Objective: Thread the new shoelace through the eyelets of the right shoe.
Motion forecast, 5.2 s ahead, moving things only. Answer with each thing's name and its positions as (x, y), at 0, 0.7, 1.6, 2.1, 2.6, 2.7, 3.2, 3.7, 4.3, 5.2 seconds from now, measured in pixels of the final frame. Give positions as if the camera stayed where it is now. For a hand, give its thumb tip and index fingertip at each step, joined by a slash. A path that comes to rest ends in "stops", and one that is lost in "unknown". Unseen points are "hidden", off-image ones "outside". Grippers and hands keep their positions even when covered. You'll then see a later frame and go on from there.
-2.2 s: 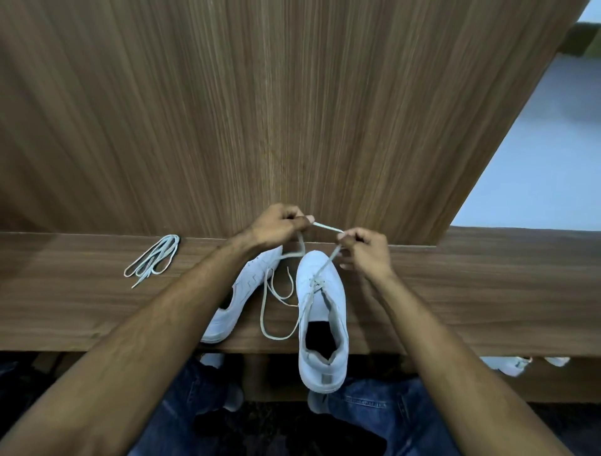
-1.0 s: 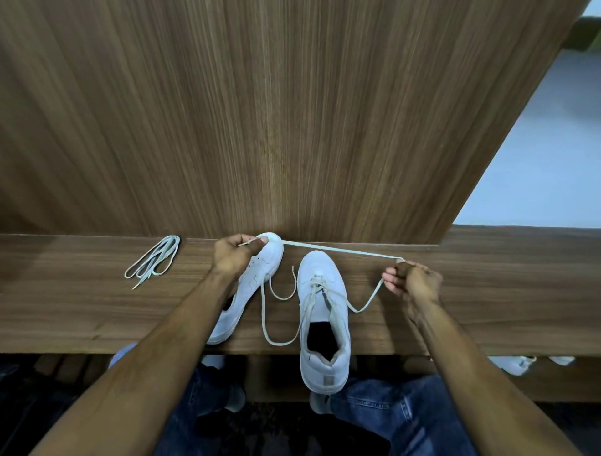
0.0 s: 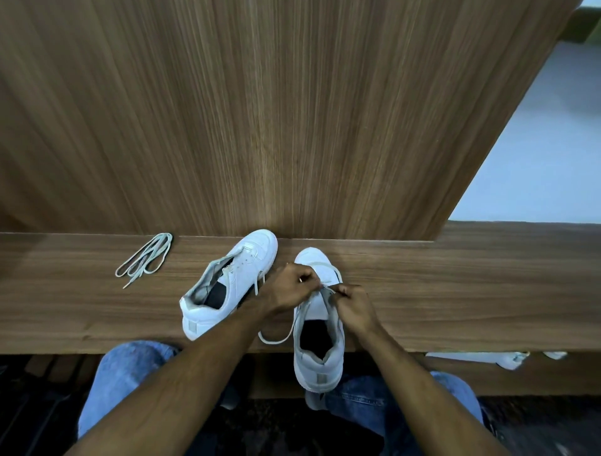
white shoelace: (321, 284) (325, 284) (325, 283) (328, 283) (327, 279) (332, 279) (319, 284) (338, 281) (314, 284) (334, 275)
left hand: (318, 280)/(317, 292) (315, 289)/(316, 290) (315, 291)/(312, 281) (308, 293)/(301, 300) (304, 293)/(296, 302) (303, 294)/(297, 302) (304, 293)/(298, 301) (304, 289)/(296, 303) (284, 289)/(283, 294) (329, 270)/(334, 279)
right hand: (334, 301)/(328, 307) (336, 306)/(322, 295) (354, 277)/(345, 279) (362, 288)/(350, 276) (397, 249)/(394, 240) (423, 238)/(421, 233) (335, 294)/(328, 293) (409, 253)/(404, 246) (346, 291)/(346, 292) (352, 230)/(349, 220)

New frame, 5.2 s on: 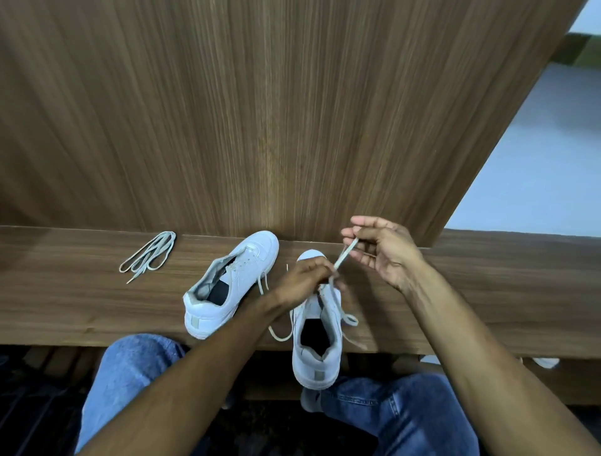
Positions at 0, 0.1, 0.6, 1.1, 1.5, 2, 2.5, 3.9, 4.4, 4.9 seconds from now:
white shoelace: (334, 275) (330, 281) (320, 284) (319, 282) (314, 286) (310, 290) (308, 291) (293, 289) (295, 291) (305, 293)
left hand: (330, 270)/(335, 278) (310, 265)/(312, 273) (316, 273)/(312, 281) (292, 281)/(283, 292) (311, 291)/(309, 294) (297, 306)/(301, 311) (295, 308)/(296, 307) (269, 258)/(265, 254) (272, 255)/(279, 258) (297, 299)/(302, 291)
right hand: (353, 232)/(350, 223) (369, 242)/(368, 232) (325, 290)/(325, 278) (388, 281)/(388, 272) (328, 285)/(316, 283) (323, 294)/(320, 299) (322, 293)/(318, 295) (313, 307)/(331, 314) (313, 309)/(328, 318) (312, 311)/(329, 323)

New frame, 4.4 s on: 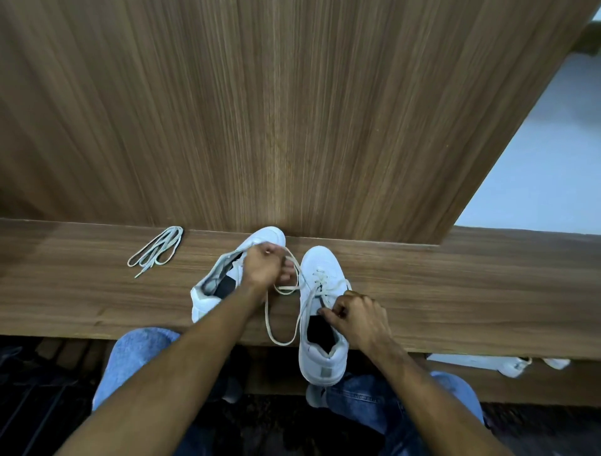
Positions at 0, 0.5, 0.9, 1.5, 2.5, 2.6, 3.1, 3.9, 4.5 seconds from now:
white shoelace: (302, 287) (312, 289) (294, 281) (311, 290) (318, 282) (319, 281) (318, 280) (318, 280) (332, 285)
left hand: (280, 251)/(286, 254) (304, 295)/(309, 288) (264, 228)/(268, 227) (308, 297)/(310, 301) (304, 251)/(304, 254) (288, 256)/(285, 261) (305, 255)/(304, 262) (292, 220)/(286, 217) (324, 291)/(326, 294)
right hand: (321, 305)/(335, 315) (319, 308)/(336, 319) (322, 308)/(337, 322) (322, 307)/(338, 321) (353, 259)/(350, 260) (363, 273)/(360, 272) (343, 261)/(340, 267) (331, 293)/(341, 276) (337, 301)/(328, 300)

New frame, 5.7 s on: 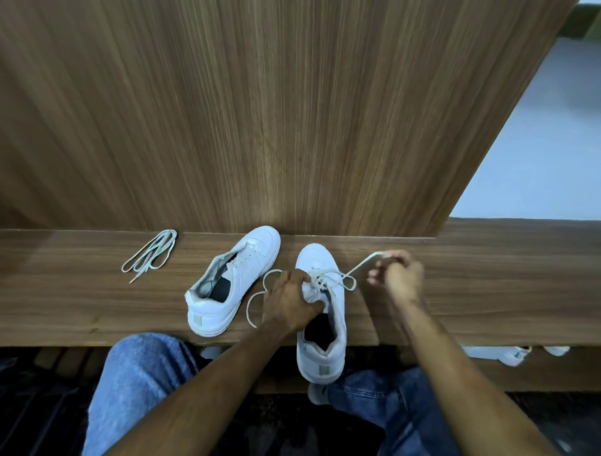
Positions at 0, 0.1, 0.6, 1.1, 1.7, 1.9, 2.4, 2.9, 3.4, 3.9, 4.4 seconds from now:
white shoelace: (330, 279) (332, 280) (320, 283) (327, 285) (343, 278) (318, 282) (317, 283) (332, 287) (321, 283) (325, 282) (326, 285)
left hand: (324, 302)/(309, 279) (318, 298)/(301, 277) (310, 294)/(301, 305) (309, 295)/(302, 303) (311, 295)/(304, 304) (313, 289)/(309, 306) (302, 285)/(297, 286) (312, 278)/(315, 282) (315, 268)/(316, 278) (322, 275)/(321, 283) (315, 284)/(316, 292)
right hand: (387, 266)/(381, 258) (415, 254)/(413, 248) (337, 288)/(328, 289) (368, 280)/(365, 260) (387, 251)/(380, 251) (355, 294)/(348, 268) (344, 291)/(338, 294) (363, 271)/(361, 260) (381, 257)/(386, 247) (329, 289)/(326, 278) (341, 294)/(337, 272)

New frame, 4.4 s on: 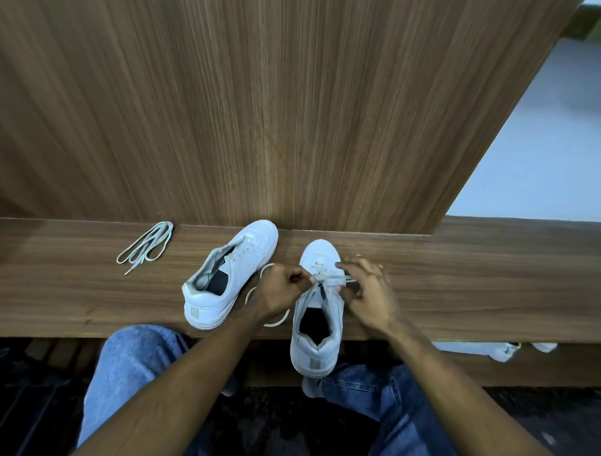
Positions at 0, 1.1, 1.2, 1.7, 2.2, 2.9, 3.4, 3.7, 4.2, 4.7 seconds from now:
white shoelace: (324, 279) (301, 287) (301, 287) (296, 280) (306, 285) (281, 270) (299, 289) (297, 290) (310, 274) (313, 272)
left hand: (313, 278)/(313, 286) (303, 284)/(303, 292) (303, 288)/(300, 293) (220, 219)/(224, 215) (293, 277)/(296, 286) (307, 292)/(305, 295) (280, 284)/(286, 288) (289, 301)/(289, 309) (314, 228)/(319, 222) (280, 247)/(282, 252)
right hand: (339, 288)/(335, 267) (313, 290)/(315, 295) (314, 296)/(318, 301) (317, 304)/(325, 277) (318, 302)/(325, 280) (319, 303)/(333, 293) (327, 304)/(341, 315) (322, 306)/(335, 316) (313, 254)/(315, 244) (362, 274)/(361, 268)

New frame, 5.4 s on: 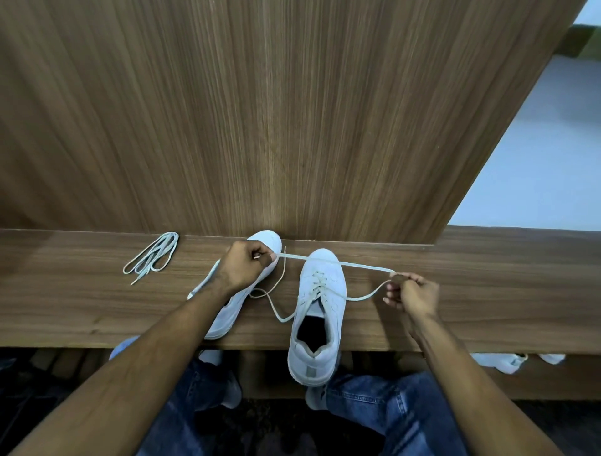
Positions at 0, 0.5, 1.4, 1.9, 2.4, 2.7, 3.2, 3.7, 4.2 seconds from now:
white shoelace: (317, 285) (314, 284) (327, 281) (328, 280) (337, 289) (326, 291) (346, 287) (316, 286) (319, 287)
left hand: (273, 255)/(275, 259) (295, 223)/(292, 222) (326, 301)/(318, 300) (330, 297)/(325, 296) (317, 303)/(304, 297) (314, 298)/(302, 304) (313, 300)/(302, 312) (313, 300)/(297, 313) (306, 301)/(312, 314)
right hand: (393, 279)/(392, 278) (326, 298)/(335, 288) (333, 307)/(330, 311) (341, 307)/(332, 305) (420, 259)/(417, 255) (341, 306)/(335, 290) (403, 257)/(403, 248) (346, 286)/(337, 286) (367, 306)/(364, 280)

